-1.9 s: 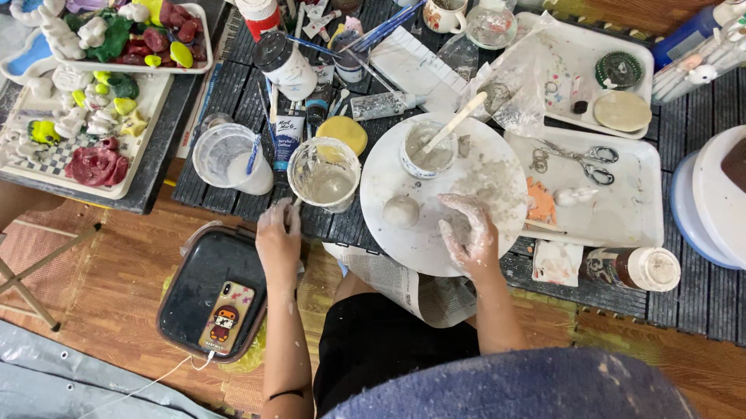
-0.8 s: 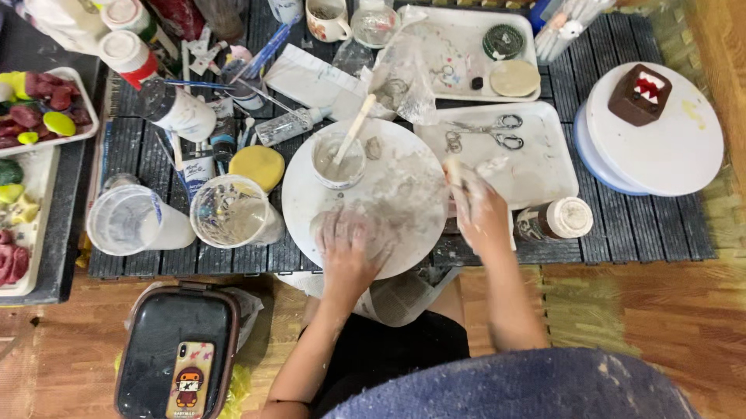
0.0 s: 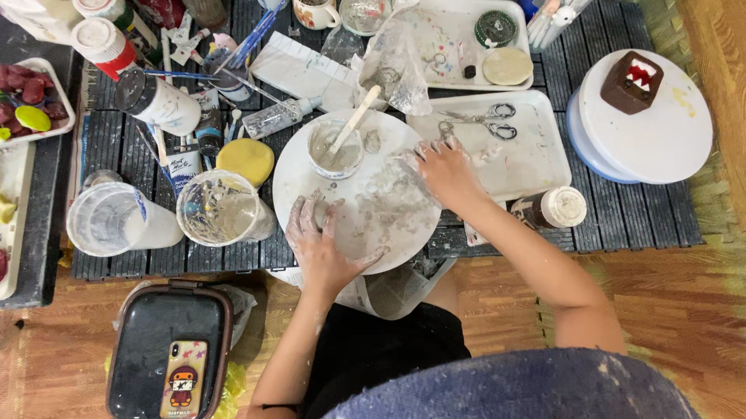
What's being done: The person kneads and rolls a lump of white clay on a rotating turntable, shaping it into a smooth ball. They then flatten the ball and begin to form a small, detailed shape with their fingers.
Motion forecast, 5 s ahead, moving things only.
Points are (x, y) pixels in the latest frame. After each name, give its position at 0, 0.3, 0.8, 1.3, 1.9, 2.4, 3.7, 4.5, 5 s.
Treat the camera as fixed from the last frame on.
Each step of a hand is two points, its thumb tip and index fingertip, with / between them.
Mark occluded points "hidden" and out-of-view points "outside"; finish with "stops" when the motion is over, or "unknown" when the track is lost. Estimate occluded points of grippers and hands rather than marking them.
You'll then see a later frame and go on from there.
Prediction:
flat wooden scraping stick: (402, 156) (383, 201) (385, 166) (387, 190) (389, 217) hidden hidden (402, 213) hidden
right hand: (427, 175)/(412, 154) (414, 218)/(392, 197) (395, 171)/(387, 152) (418, 196)/(395, 183) (420, 214)/(397, 205) (398, 208)/(386, 204) (444, 217)/(422, 209) (430, 223)/(412, 206) (389, 145)/(382, 128)

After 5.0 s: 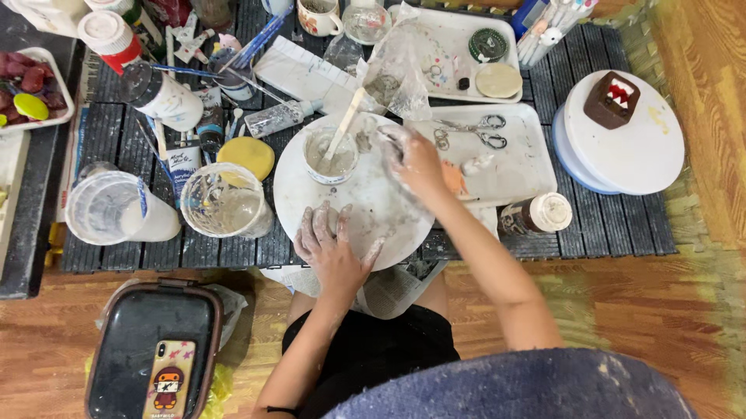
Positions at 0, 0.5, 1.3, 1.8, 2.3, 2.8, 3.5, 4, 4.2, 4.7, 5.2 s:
left hand: (381, 239)/(348, 208) (380, 238)/(350, 207) (386, 241)/(347, 202) (389, 254)/(352, 204) (383, 268)/(345, 207) (384, 266)/(344, 204) (376, 250)/(341, 205) (344, 240)/(316, 192) (345, 242)/(316, 197) (356, 257)/(332, 206) (377, 246)/(337, 204)
right hand: (395, 146)/(389, 130) (394, 170)/(386, 148) (434, 203)/(420, 183) (430, 153)/(428, 147) (427, 241)/(401, 225) (401, 259)/(391, 250) (427, 248)/(420, 235) (446, 239)/(431, 223) (443, 238)/(432, 226) (445, 220)/(432, 197) (418, 202)/(406, 187)

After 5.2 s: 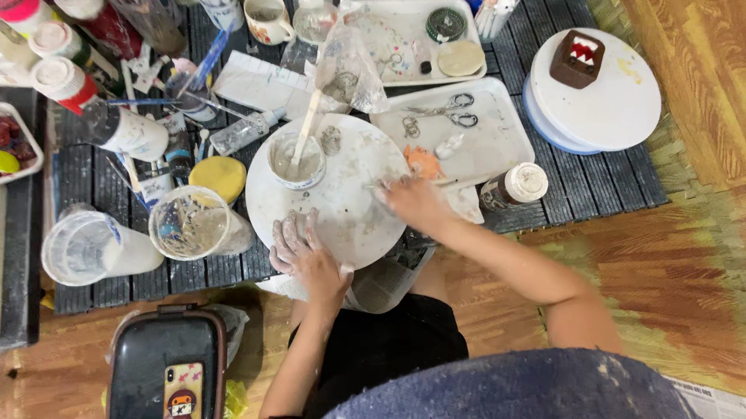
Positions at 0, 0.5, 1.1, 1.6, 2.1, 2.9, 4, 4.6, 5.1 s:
flat wooden scraping stick: hidden hidden hidden (335, 134) (332, 140) (350, 138) (367, 137) (359, 165) (359, 156)
small grey clay scrap: (331, 140) (331, 140) (331, 140) (331, 140) (324, 136) (341, 139) (350, 147) stops
left hand: (354, 244)/(310, 210) (361, 250)/(317, 209) (372, 260)/(324, 209) (374, 260)/(326, 210) (376, 259)/(327, 210) stops
right hand: (395, 194)/(381, 181) (414, 220)/(401, 206) (394, 196)/(391, 183) (352, 147)/(350, 125) (356, 165)/(343, 145) (360, 152)/(359, 131) (373, 151)/(371, 131) (363, 175)/(365, 156) (364, 171)/(360, 132)

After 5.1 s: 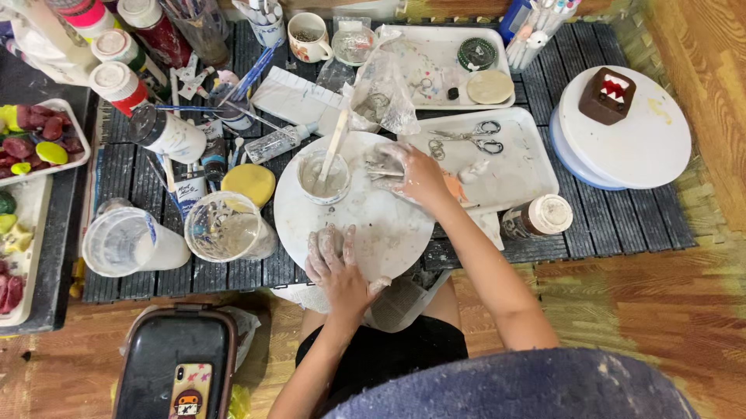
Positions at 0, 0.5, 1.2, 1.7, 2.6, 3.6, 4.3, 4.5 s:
white clay ball: (331, 242) (331, 242) (342, 239) (390, 235) (398, 245) (391, 235) (414, 208) (402, 196)
flat wooden scraping stick: (386, 173) (362, 165) (408, 168) stops
small grey clay scrap: (375, 159) (357, 155) stops
left hand: (393, 275)/(350, 228) (393, 273)/(350, 227) (365, 248)/(336, 213) (366, 225)/(362, 190) (368, 255)/(371, 186) (381, 225)/(385, 176) (408, 211)/(392, 163) (381, 202)/(387, 154)
right hand: (387, 188)/(387, 150) (375, 176)/(362, 147) (357, 227)/(347, 203) (407, 198)/(389, 215) (415, 236)/(410, 188) (433, 243)/(414, 183) (434, 209)/(426, 163) (416, 212)/(406, 170)

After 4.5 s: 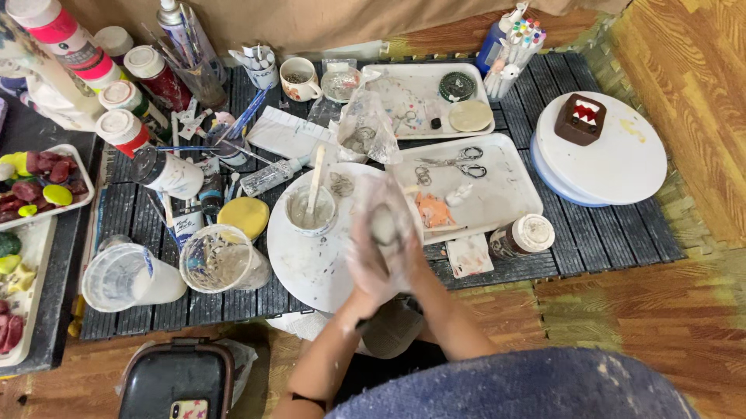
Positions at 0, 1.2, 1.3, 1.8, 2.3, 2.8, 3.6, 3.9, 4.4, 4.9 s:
white clay ball: (384, 226) (357, 247) (350, 252) (418, 233) (381, 237) (334, 252) (329, 256) (373, 250) (314, 268) (393, 259)
left hand: (363, 232)/(368, 188) (334, 232)/(355, 225) (332, 224)/(347, 225) (330, 247)/(351, 224) (378, 257)/(365, 217) (315, 229)/(332, 226) (308, 232)/(326, 233) (353, 276)/(360, 235) (294, 252)/(312, 243) (291, 273)/(321, 248)
right hand: (398, 240)/(387, 202) (411, 260)/(393, 224) (422, 240)/(401, 211) (447, 226)/(419, 224) (425, 222)/(395, 212) (428, 257)/(394, 227) (427, 258)/(408, 221) (410, 230)/(387, 228) (398, 267)/(375, 257) (427, 229)/(402, 239)

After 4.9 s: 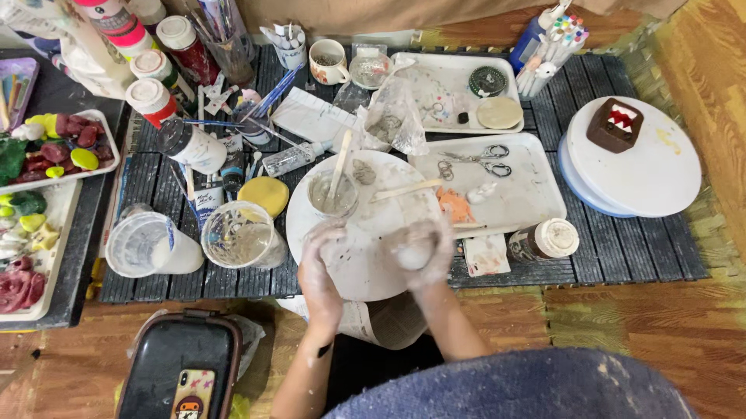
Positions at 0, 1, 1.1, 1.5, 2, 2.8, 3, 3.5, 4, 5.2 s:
white clay ball: (413, 251) (412, 279) (423, 272) (440, 266) (461, 268) (405, 242) (402, 237) (403, 231) (434, 237) (433, 252)
left hand: (314, 257)/(344, 235) (399, 260)/(389, 214) (418, 285)/(403, 232) (425, 268)/(429, 223) (423, 293)/(445, 252) (377, 233)/(393, 199) (359, 234)/(383, 191) (355, 252)/(373, 204) (327, 236)/(348, 219) (410, 265)/(417, 222)
right hand: (450, 224)/(424, 231) (439, 309)/(436, 238) (451, 272)/(448, 203) (483, 280)/(491, 213) (503, 270)/(496, 212) (426, 259)/(426, 193) (414, 254)/(406, 194) (427, 217)/(409, 189) (465, 219)/(440, 219) (471, 232)/(441, 188)

